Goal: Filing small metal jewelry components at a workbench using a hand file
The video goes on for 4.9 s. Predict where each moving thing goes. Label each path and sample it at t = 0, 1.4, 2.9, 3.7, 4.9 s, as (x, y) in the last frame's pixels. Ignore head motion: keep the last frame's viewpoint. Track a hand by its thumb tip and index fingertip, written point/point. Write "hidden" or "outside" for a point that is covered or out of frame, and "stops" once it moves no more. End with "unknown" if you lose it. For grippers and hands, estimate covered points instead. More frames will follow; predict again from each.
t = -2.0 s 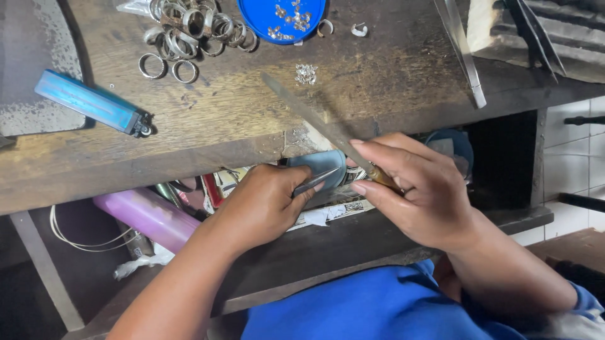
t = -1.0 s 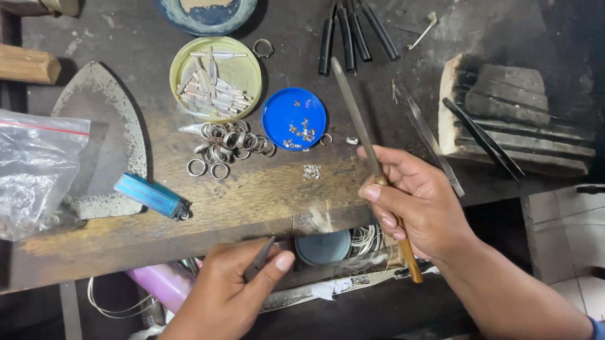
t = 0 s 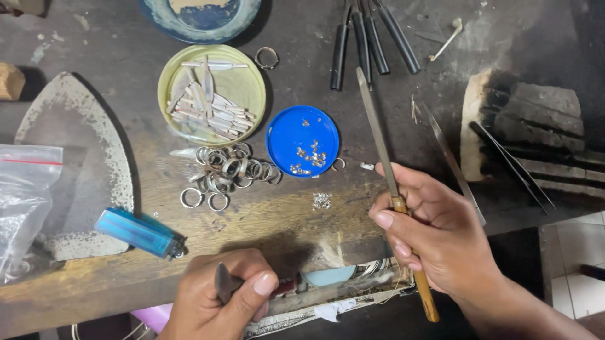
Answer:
metal hand file with wooden handle: (395, 195) (412, 162) (427, 178) stops
needle-nose pliers: (227, 286) (230, 300) (226, 292) (232, 294) (233, 295)
small silver ring: (338, 164) (338, 164) (337, 164) (381, 199) (382, 204)
left hand: (269, 275)/(259, 310) (272, 286)/(262, 305) (273, 284)/(260, 315) (277, 283)/(272, 307) (278, 288)/(270, 311)
right hand: (379, 218)/(378, 169) (425, 190)/(410, 161) (336, 172)/(345, 162) (388, 213)/(380, 193) (390, 224)/(381, 194)

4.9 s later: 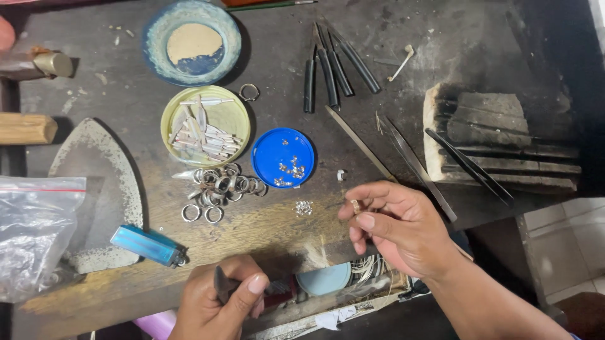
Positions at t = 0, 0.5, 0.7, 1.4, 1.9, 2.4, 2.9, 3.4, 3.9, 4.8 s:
small silver ring: (355, 206) (357, 208) (357, 209) (359, 212) (358, 218) (361, 213) (360, 203) (378, 193) (332, 171) hidden
right hand: (360, 221)/(350, 196) (366, 225)/(357, 220) (364, 219)/(354, 223) (361, 212)/(356, 204) (359, 219)/(351, 211) (361, 214)/(351, 205) (365, 209)/(348, 195) (373, 206)/(368, 184) (338, 184)/(328, 173) (310, 158)/(266, 130)

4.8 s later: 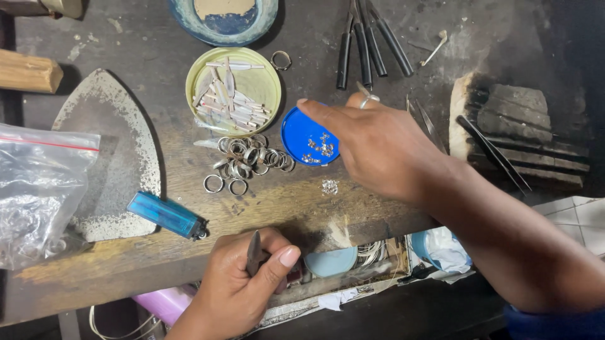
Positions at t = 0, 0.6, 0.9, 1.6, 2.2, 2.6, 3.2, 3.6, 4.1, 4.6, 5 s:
right hand: (350, 136)/(307, 102) (347, 144)/(305, 120) (338, 151)/(293, 135) (338, 159)/(290, 138) (346, 154)/(298, 125) (341, 154)/(295, 128) (357, 148)/(308, 117) (353, 150)/(307, 124) (337, 136)/(312, 126) (332, 152)/(335, 159) (330, 143)/(327, 147)

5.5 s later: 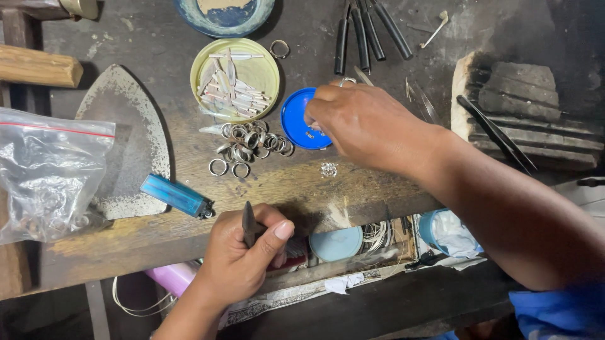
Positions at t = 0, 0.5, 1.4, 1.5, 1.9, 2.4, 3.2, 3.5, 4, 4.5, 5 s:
needle-nose pliers: (250, 228) (249, 227) (250, 226) (249, 226) (251, 226) (251, 228) (329, 262) (332, 259) (331, 254) (328, 254) (333, 261)
pinch of tiny silver components: hidden (317, 128) (365, 163) stops
single tiny silver component: hidden hidden hidden hidden hidden hidden (383, 210) (367, 227) (359, 230) stops
left hand: (290, 224)/(283, 247) (288, 224)/(282, 246) (291, 221)/(287, 245) (290, 222)/(287, 240) (291, 221)/(289, 241) (291, 223)/(289, 244) (353, 262)/(331, 281) (351, 261)/(330, 272) (345, 258)/(328, 265) (338, 258)/(322, 263) (356, 269)/(340, 282)
right hand: (320, 122)/(325, 126) (325, 121)/(326, 124) (377, 160)/(371, 159) (388, 157)/(370, 150) (397, 173)/(382, 162) (382, 161)/(382, 169) (387, 209)/(382, 218) (372, 228)/(369, 234) (363, 228)/(363, 234) (362, 229)/(361, 234) (366, 237)/(358, 225)

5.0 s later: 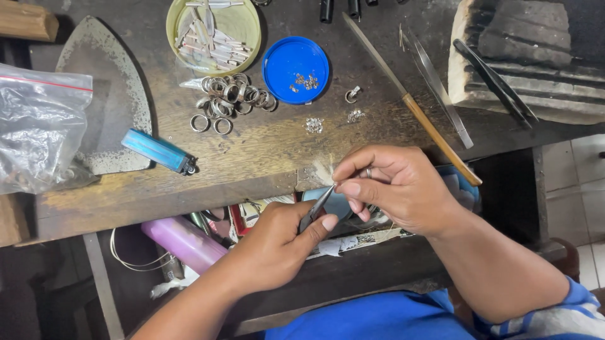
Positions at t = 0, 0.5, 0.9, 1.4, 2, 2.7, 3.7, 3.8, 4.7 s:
metal hand file with wooden handle: (409, 100) (409, 100) (409, 100) (409, 100) (409, 100) (409, 100) (406, 97) (406, 96) (388, 230)
single tiny silver component: (336, 184) (342, 190) (341, 191) (340, 192) (348, 193) (345, 194) (339, 200) (340, 196) (337, 185)
left hand: (334, 220)/(320, 235) (337, 226)/(317, 242) (335, 225)/(318, 239) (335, 223)/(317, 238) (336, 220)/(314, 235) (338, 221)/(312, 240) (328, 221)/(325, 229) (327, 219)/(320, 235) (331, 208)/(318, 229)
right hand: (345, 188)/(338, 177) (346, 192)/(339, 187) (344, 193)/(336, 186) (342, 193)/(337, 189) (352, 187)/(341, 176) (343, 201)/(339, 191) (403, 112)/(408, 89) (410, 106)/(408, 86) (403, 241)/(387, 216)

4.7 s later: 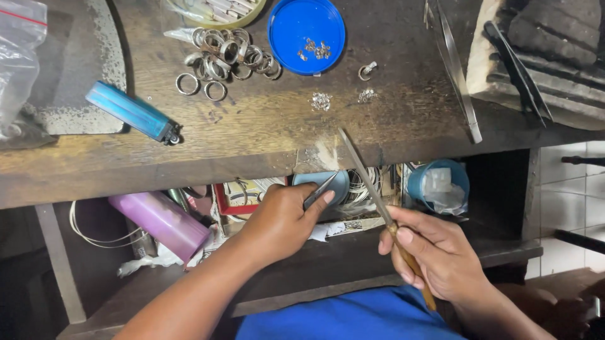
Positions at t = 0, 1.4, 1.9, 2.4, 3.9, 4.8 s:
metal hand file with wooden handle: (389, 222) (379, 225) (375, 220) (382, 222) (375, 218) (367, 187)
needle-nose pliers: (316, 195) (316, 192) (316, 192) (316, 192) (316, 191) (330, 224)
single tiny silver component: (338, 171) (339, 170) (339, 170) (340, 171) (340, 170) (364, 217)
left hand: (330, 195)/(313, 216) (329, 192)/(320, 208) (329, 192)/(319, 210) (325, 190)/(310, 207) (328, 192)/(314, 208) (333, 221)/(320, 232)
right hand: (403, 234)/(390, 207) (392, 238)/(378, 213) (387, 234)/(374, 206) (394, 236)/(381, 209) (388, 236)/(375, 210) (362, 225)/(367, 183)

